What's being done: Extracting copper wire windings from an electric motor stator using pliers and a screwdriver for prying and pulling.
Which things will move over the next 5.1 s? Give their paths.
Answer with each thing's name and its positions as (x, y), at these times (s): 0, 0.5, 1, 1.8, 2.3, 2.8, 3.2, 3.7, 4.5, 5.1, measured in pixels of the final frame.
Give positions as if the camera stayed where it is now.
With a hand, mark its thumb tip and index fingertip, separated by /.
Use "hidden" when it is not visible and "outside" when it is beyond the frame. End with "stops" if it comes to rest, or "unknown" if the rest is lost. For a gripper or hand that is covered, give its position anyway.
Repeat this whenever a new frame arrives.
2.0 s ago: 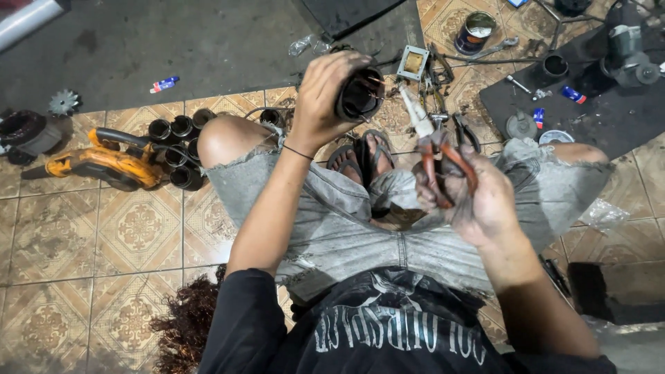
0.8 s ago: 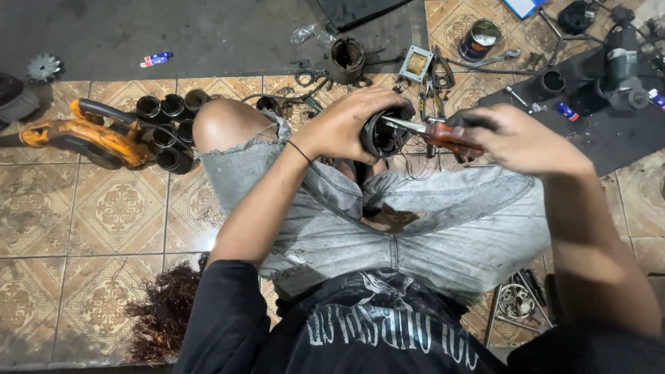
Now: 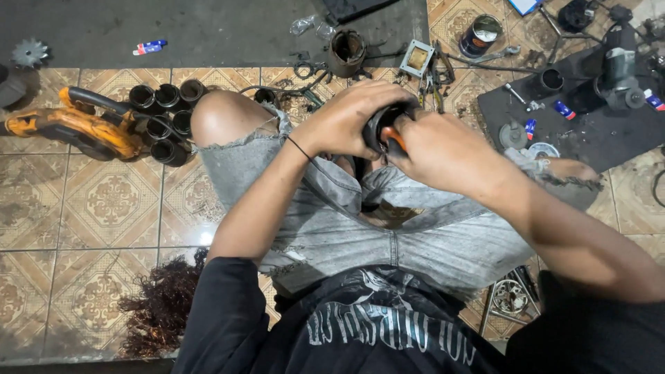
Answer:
black cylindrical motor stator: (382, 127) (371, 101) (385, 115) (379, 93) (250, 39) (288, 42) (322, 55) (325, 58) (311, 52) (334, 57)
red-handled long-nose pliers: (393, 137) (501, 138) (424, 150) (409, 147) (402, 175) (489, 163) (382, 98) (371, 85) (376, 137) (438, 129)
left hand: (378, 157)/(412, 100) (374, 141)/(386, 63) (394, 161)/(407, 82) (389, 121)/(388, 52) (206, 28)/(233, 5) (257, 25)/(283, 10) (304, 35)/(319, 32) (310, 37)/(325, 34) (282, 29)/(309, 29) (310, 36)/(333, 29)
right hand: (401, 156)/(409, 140) (531, 140)/(515, 139) (430, 153)/(426, 158) (416, 141)/(407, 143) (412, 185)/(405, 183) (498, 167)/(484, 159) (399, 104)/(397, 113) (378, 86)/(402, 99) (388, 154)/(380, 154) (450, 139)/(439, 133)

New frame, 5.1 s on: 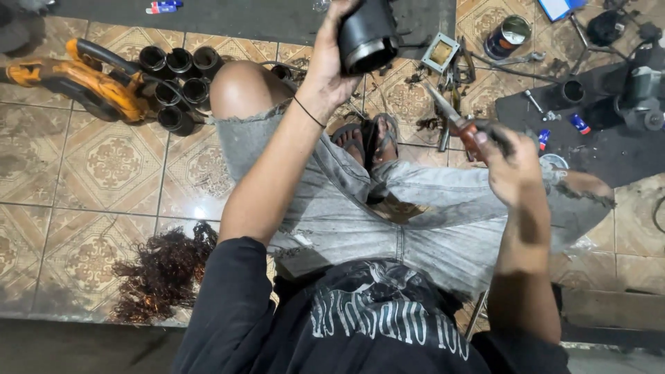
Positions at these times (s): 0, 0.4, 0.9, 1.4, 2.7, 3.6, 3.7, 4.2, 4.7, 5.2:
black cylindrical motor stator: (367, 35) (371, 39) (313, 19) (322, 21) (318, 21) (361, 38) (357, 36) (375, 48) (389, 77) (410, 96)
red-handled long-nose pliers: (463, 127) (416, 127) (466, 167) (410, 154) (425, 173) (408, 112) (412, 115) (424, 111) (484, 152) (440, 124)
left hand: (346, 9)/(368, 4) (360, 19)/(376, 12) outside outside outside (348, 19)/(367, 8) (340, 15)/outside (383, 64)/outside (421, 102)/(394, 32) (427, 100)/(434, 66)
right hand: (475, 138)/(463, 130) (431, 133)/(421, 128) (475, 170)/(464, 166) (433, 153)/(419, 152) (434, 171)/(424, 171) (417, 119)/(412, 117) (425, 117)/(419, 115) (433, 113)/(424, 109) (520, 151)/(488, 152) (464, 111)/(437, 138)

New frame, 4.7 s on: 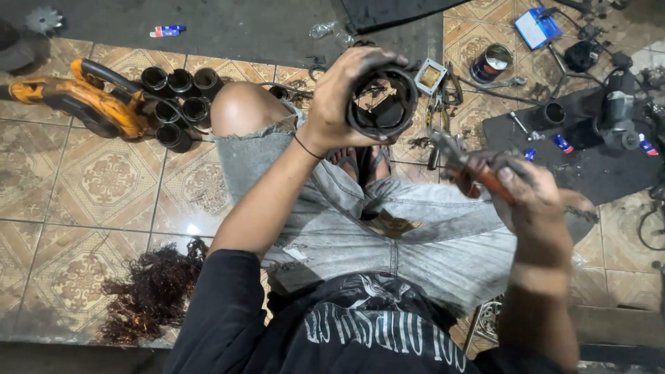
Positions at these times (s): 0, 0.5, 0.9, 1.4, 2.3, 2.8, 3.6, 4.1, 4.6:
black cylindrical motor stator: (380, 101) (399, 118) (389, 97) (391, 107) (383, 136) (424, 178) (399, 148) (394, 134) (393, 130)
red-handled long-nose pliers: (468, 168) (427, 143) (448, 150) (442, 139) (425, 180) (427, 190) (432, 206) (547, 219) (433, 165)
left hand: (409, 123)/(384, 61) (415, 122)/(420, 91) (408, 111)/(406, 63) (405, 124)/(410, 80) (407, 162)/(396, 100) (438, 210)/(447, 143) (427, 185)/(407, 106) (423, 157)/(415, 96) (412, 144)/(409, 100)
right hand: (499, 167)/(472, 168) (448, 130)/(424, 155) (478, 143)/(453, 153) (455, 137)/(436, 141) (458, 171)/(443, 172) (454, 175)/(446, 173) (448, 195)/(425, 198) (568, 220)/(547, 217) (467, 152)/(451, 167)

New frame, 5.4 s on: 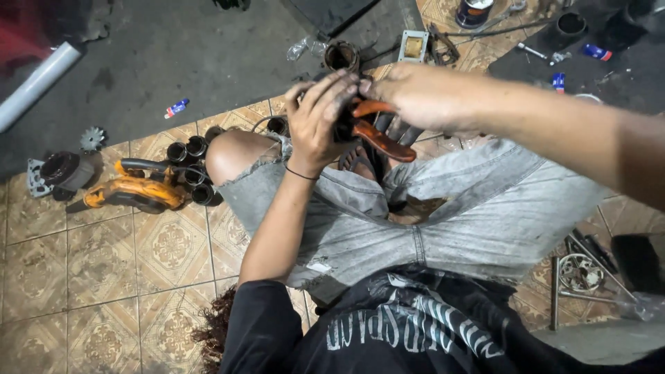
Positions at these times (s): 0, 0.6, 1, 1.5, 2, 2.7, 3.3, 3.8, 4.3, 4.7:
black cylindrical motor stator: (343, 109) (316, 106) (327, 105) (345, 121) (353, 128) (344, 105) (358, 105) (359, 111) (331, 115) (351, 140)
red-handled long-nose pliers: (364, 119) (393, 137) (426, 146) (387, 146) (371, 139) (431, 150) (398, 156) (409, 146) (471, 141) (417, 154)
left hand: (371, 112)/(356, 88) (355, 110)/(312, 82) (357, 114)/(319, 77) (374, 130)/(346, 95) (373, 136)/(362, 102) (368, 122)/(341, 76) (373, 106)/(356, 75) (384, 123)/(361, 80) (363, 145)/(331, 68) (367, 175)/(358, 91)
right hand: (375, 84)/(380, 99) (423, 125)/(404, 143) (461, 136)/(440, 147) (409, 128)/(396, 145) (380, 118)/(377, 139) (470, 140)/(451, 151) (439, 154)/(422, 156) (452, 140)/(429, 148) (495, 144)/(474, 148) (432, 158)/(426, 157)

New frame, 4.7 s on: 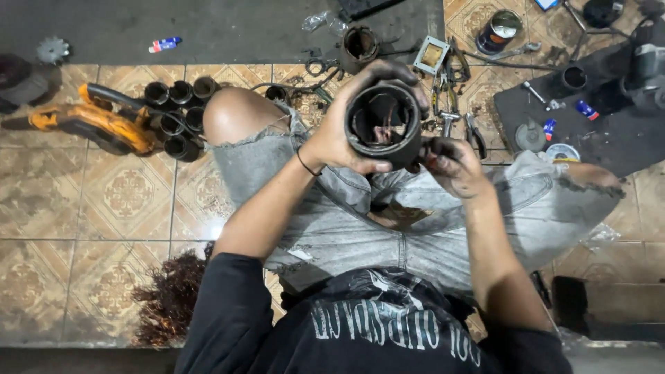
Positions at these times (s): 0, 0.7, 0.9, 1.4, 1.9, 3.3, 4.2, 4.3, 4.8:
black cylindrical motor stator: (383, 125) (407, 117) (407, 115) (420, 136) (369, 95) (399, 106) (373, 97) (365, 95) (408, 167)
red-handled long-nose pliers: (426, 156) hidden hidden hidden hidden (429, 130) (417, 150) (446, 161) hidden
left hand: (390, 165)/(405, 75) (424, 156)/(405, 58) (426, 158)/(411, 78) (439, 180)/(410, 73) (404, 132)/(340, 35) (415, 113)/(404, 98) (394, 128)/(371, 73) (389, 127)/(353, 68) (420, 207)/(389, 117)
right hand: (441, 162)/(433, 161) (451, 150)/(434, 117) (459, 149)/(443, 115) (448, 167)/(438, 106) (423, 170)/(423, 156) (454, 120)/(425, 132) (428, 128)/(434, 172) (477, 149)/(474, 185) (469, 153)/(433, 127)

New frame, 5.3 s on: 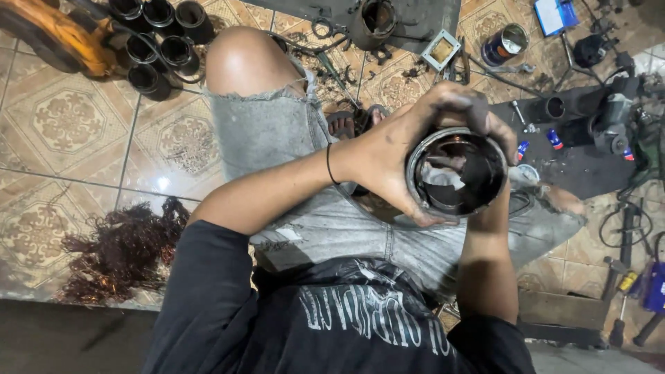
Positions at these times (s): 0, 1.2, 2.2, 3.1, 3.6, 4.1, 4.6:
black cylindrical motor stator: (456, 173) (442, 200) (443, 184) (427, 154) (430, 152) (422, 141) (414, 127)
red-handled long-nose pliers: hidden hidden hidden (484, 206) (455, 177) (424, 163) (464, 188)
left hand: (433, 219)/(470, 108) (414, 242)/(477, 138) (413, 224)/(476, 120) (405, 198)/(449, 114) (417, 196)/(452, 124) (413, 182)/(449, 116) (401, 163)/(441, 88)
right hand: (468, 149)/(452, 117) (481, 159)/(472, 157) (464, 181)/(461, 176) (508, 232)/(494, 219) (468, 216)/(481, 187) (424, 212)/(449, 167) (478, 227)/(489, 209)

